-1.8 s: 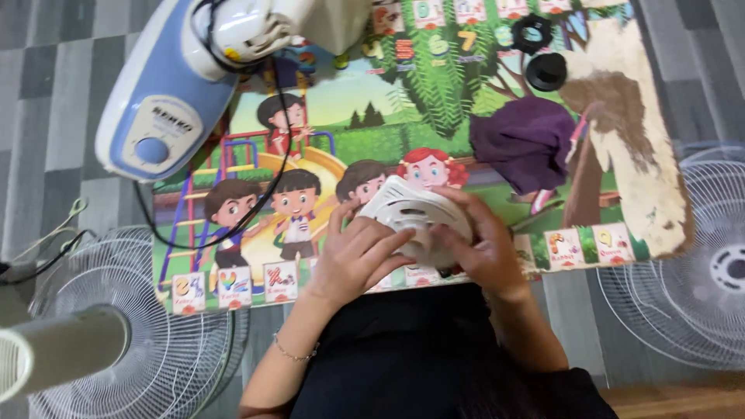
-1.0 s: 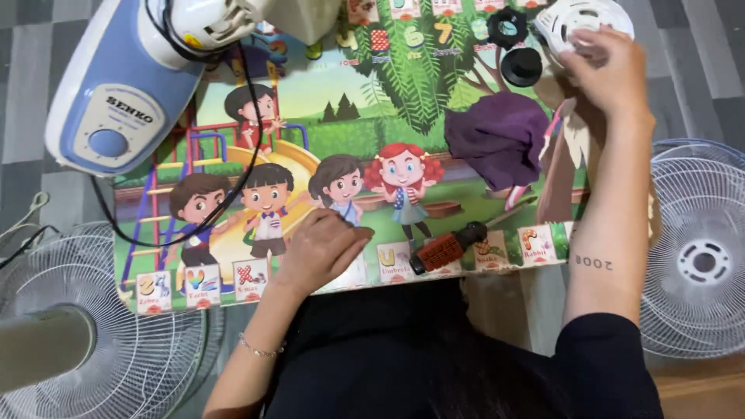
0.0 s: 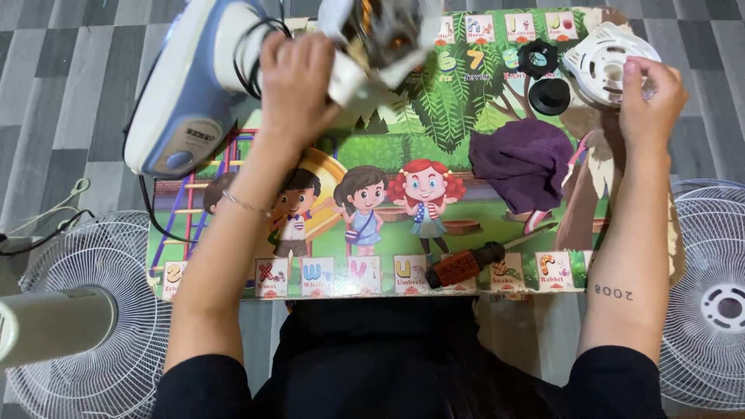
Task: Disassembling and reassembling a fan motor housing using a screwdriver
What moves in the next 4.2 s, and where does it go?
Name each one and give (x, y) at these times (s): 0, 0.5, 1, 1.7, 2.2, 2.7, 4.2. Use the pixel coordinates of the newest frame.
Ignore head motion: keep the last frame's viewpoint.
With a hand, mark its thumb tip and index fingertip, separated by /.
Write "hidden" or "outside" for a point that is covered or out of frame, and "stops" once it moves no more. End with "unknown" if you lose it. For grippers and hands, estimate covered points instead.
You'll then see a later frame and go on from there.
white round slotted motor cover: (610, 65) (609, 68) (613, 66) (578, 87) stops
blue and white fan body with motor housing: (274, 64) (293, 82) (282, 133) (267, 210) (259, 201) (253, 202) (258, 195)
purple cloth: (521, 163) (521, 163) (521, 163) (527, 174) (384, 126) (386, 132) (329, 129)
left hand: (333, 86)/(327, 41) (344, 112)/(347, 102) (345, 171)/(346, 159) (306, 258)/(310, 246) (353, 231)/(348, 211) (338, 221)/(340, 212) (367, 237)/(341, 210)
right hand: (628, 67)/(631, 60) (634, 70)/(633, 64) (636, 66)/(638, 63) (562, 176)/(584, 172) (399, 158)/(394, 153) (320, 209)/(312, 113) (319, 168)/(331, 78)

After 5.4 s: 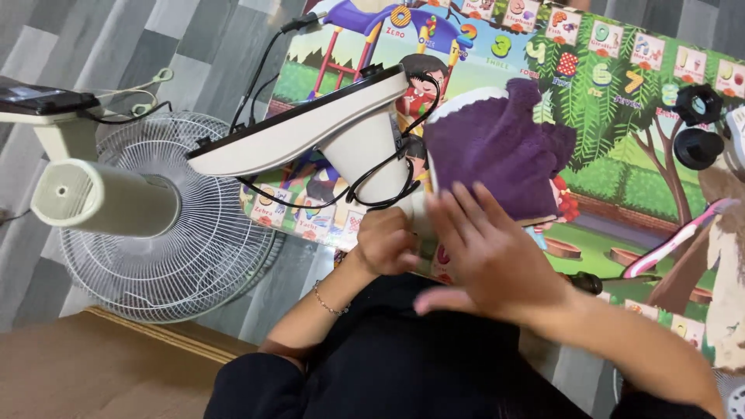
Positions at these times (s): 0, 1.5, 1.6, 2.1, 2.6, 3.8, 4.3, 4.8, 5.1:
purple cloth: (498, 154) (545, 123) (547, 135) (537, 118) (540, 152) (542, 143) (531, 127) (532, 146) (543, 138)
left hand: (425, 247)/(409, 247) (445, 230)/(442, 201) (445, 229)/(442, 200) (448, 235)/(444, 208) (441, 225)/(442, 210) (442, 226)/(443, 211) (432, 228)/(441, 221) (433, 240)/(440, 237) (426, 235)/(435, 224)
right hand: (412, 293)/(436, 191) (506, 289)/(568, 167) (492, 316)/(541, 198) (506, 180)/(529, 99) (599, 244)/(571, 187) (505, 36)/(491, 67) (526, 126)/(526, 68) (460, 96)/(447, 72) (495, 56)/(477, 69)

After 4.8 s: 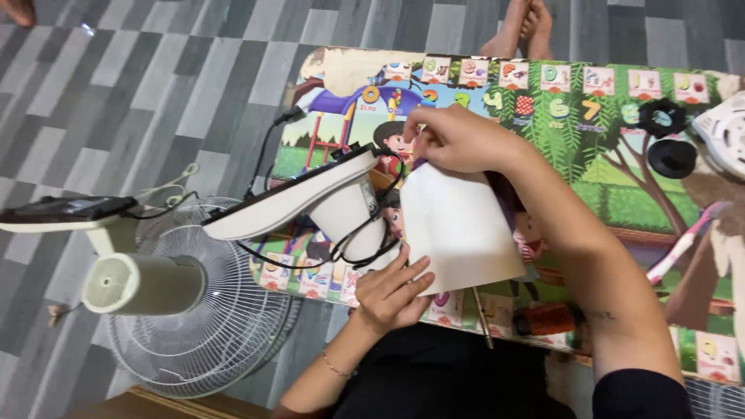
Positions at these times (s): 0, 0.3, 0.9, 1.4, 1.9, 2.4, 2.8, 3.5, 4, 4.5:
purple cloth: (498, 186) (507, 178) (508, 175) (502, 169) (504, 179) (502, 170) (493, 165) (499, 188) (504, 169) (495, 157)
left hand: (427, 283)/(433, 280) (422, 280)/(427, 269) (418, 276)/(426, 265) (416, 277)/(422, 266) (416, 278)/(421, 265) (414, 274)/(421, 263) (413, 276)/(423, 266) (414, 276)/(423, 266) (416, 281)/(423, 266) (469, 291)/(474, 227)
right hand: (427, 156)/(412, 139) (447, 122)/(439, 133) (448, 94)/(446, 133) (436, 105)/(440, 126) (429, 118)/(445, 148) (426, 105)/(432, 139) (429, 78)/(420, 129) (404, 125)/(417, 145) (480, 107)/(461, 146) (530, 173)/(513, 158)

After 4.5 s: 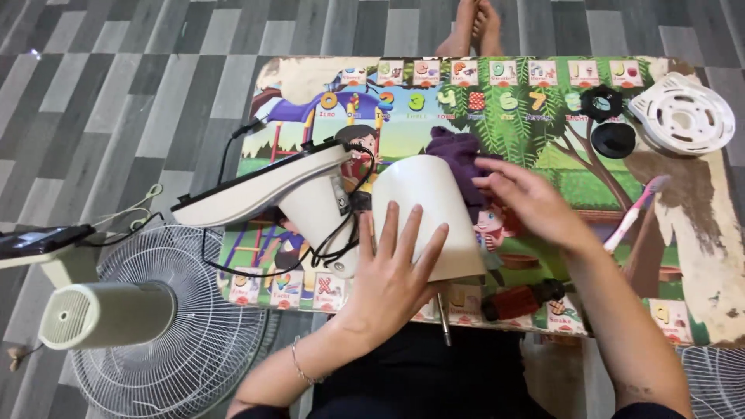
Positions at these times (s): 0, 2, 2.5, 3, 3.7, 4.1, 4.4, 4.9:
blue and white fan body with motor housing: (335, 212) (343, 136) hidden hidden (339, 138) (330, 142) (323, 147) (342, 160)
purple cloth: (461, 161) (504, 181) (470, 180) (464, 170) (542, 130) (511, 145) stops
left hand: (443, 290)/(443, 227) (418, 99)/(416, 90) unknown
right hand: (493, 174)/(478, 161) (502, 237)/(499, 173) (409, 249)/(426, 175) (421, 235)/(414, 173) (549, 174)/(551, 140) (504, 301)/(503, 224) (484, 273)/(499, 167) (436, 244)/(470, 133)

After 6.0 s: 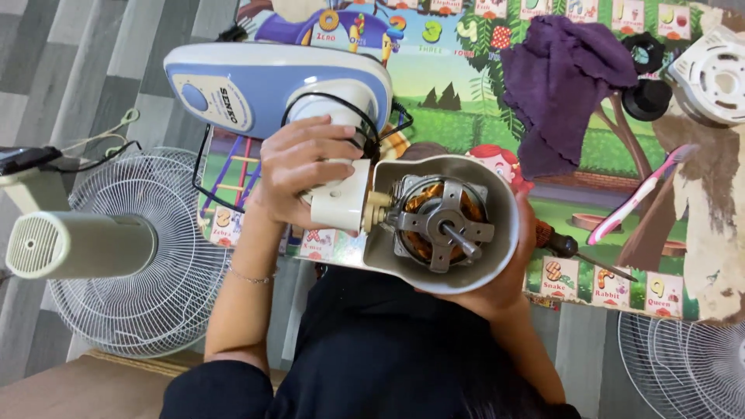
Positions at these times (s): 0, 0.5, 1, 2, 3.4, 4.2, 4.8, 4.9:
blue and white fan body with motor housing: (343, 163) (343, 157) (344, 161) (347, 173) (382, 183) (410, 180) (404, 164) (405, 164)
left hand: (364, 215)/(350, 176) (373, 216)/(356, 172) (378, 227)/(360, 175) (343, 224)/(359, 198) (383, 208)/(382, 211) (390, 204)/(389, 173) (399, 192)/(396, 165) (395, 192)/(397, 162)
right hand: (410, 266)/(484, 177) (410, 246)/(502, 171) (443, 240)/(507, 178) (450, 281)/(511, 225) (478, 266)/(498, 250) (550, 235)/(554, 181) (529, 268)/(563, 198) (526, 279)/(567, 206)

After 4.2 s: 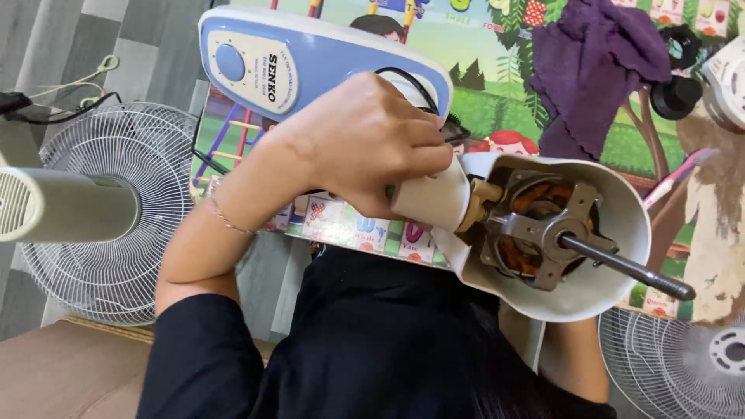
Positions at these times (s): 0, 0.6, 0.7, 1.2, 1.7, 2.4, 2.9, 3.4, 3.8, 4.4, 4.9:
blue and white fan body with motor housing: (425, 163) (421, 145) (423, 146) (425, 147) (404, 162) (401, 167) (409, 169) (425, 120) (425, 124) (462, 79) (459, 96)
left hand: (406, 190)/(412, 157) (423, 180)/(424, 150) (418, 180)/(426, 147) (421, 186)/(439, 145) (409, 202)/(424, 176) (412, 203)/(422, 181) (402, 195)/(425, 178) (458, 177)/(480, 123) (464, 207)/(484, 144) (514, 119)/(536, 50) (469, 126)/(474, 56)
right hand: (560, 232)/(569, 176) (532, 263)/(575, 194) (529, 274)/(579, 203) (499, 303)/(580, 226) (522, 289)/(576, 222) (566, 240)/(557, 217) (549, 248)/(568, 203) (524, 268)/(574, 214) (503, 268)/(581, 193) (544, 225)/(596, 183) (559, 234)/(616, 191)

